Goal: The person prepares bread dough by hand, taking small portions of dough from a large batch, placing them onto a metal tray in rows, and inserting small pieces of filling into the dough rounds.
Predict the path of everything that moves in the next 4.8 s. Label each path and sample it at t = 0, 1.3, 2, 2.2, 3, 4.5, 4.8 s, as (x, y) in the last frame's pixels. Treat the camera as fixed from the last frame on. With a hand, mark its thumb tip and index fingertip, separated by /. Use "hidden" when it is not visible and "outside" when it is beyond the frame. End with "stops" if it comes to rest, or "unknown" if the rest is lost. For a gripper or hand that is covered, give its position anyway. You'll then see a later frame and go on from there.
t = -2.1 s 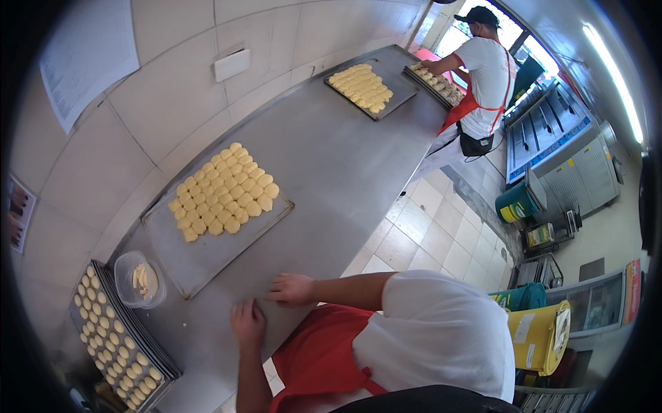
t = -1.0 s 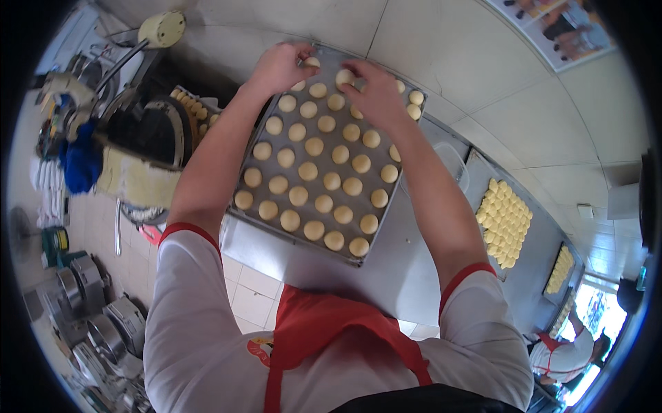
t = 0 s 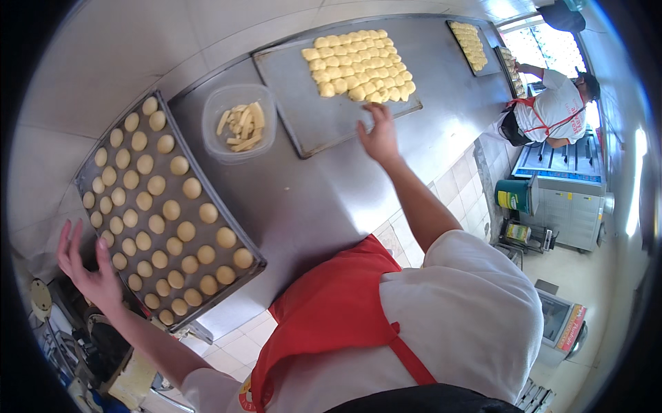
small dough portion: hidden (405, 184) hidden hidden hidden (79, 184) (85, 178)
small dough portion: hidden (427, 183) hidden hidden hidden (87, 170) (95, 166)
left hand: (95, 238)/(77, 222) (397, 174)/(391, 169) (323, 208)/(318, 201) (344, 180)/(339, 173) (347, 191)/(347, 183) (84, 184)/(74, 176) (89, 180)/(82, 171)
right hand: (358, 123)/(363, 107) (422, 185)/(412, 167) (396, 158)/(393, 152) (374, 176)/(368, 170) (380, 183)/(377, 176) (92, 175)/(82, 161) (101, 168)/(93, 160)

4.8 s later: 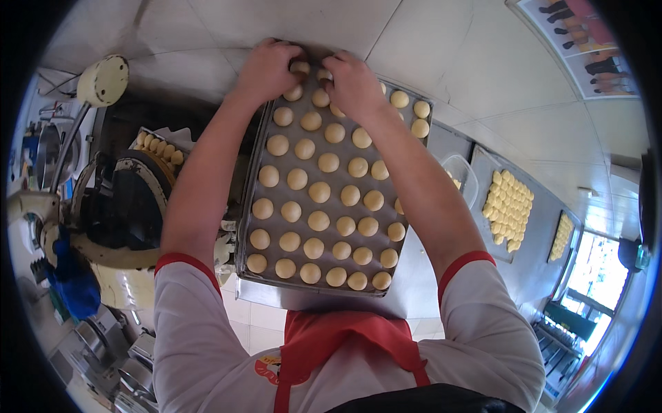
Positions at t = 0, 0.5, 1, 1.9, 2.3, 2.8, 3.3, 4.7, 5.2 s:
metal baking tray of dough rounds: (331, 186) (331, 186) (331, 186) (358, 201) (495, 270) (501, 299) (515, 259) (521, 262) (521, 262)
small dough portion: (300, 68) (326, 75) (540, 224) stops
small dough portion: (325, 75) (344, 84) (544, 229) stops
left hand: (300, 74)/(300, 57) (322, 78)/(327, 64) (304, 97)/(310, 85) (251, 204)/(249, 188) (449, 262)/(449, 248) (490, 280)/(489, 274) (498, 271)/(499, 260) (460, 319)/(460, 313) (469, 307)/(469, 299)
right hand: (326, 84)/(324, 67) (353, 87)/(349, 78) (374, 117)/(370, 104) (436, 239)/(428, 225) (501, 312)/(501, 301) (499, 327)/(498, 321) (527, 286)/(527, 281) (529, 268)/(529, 264) (525, 278)/(524, 276)

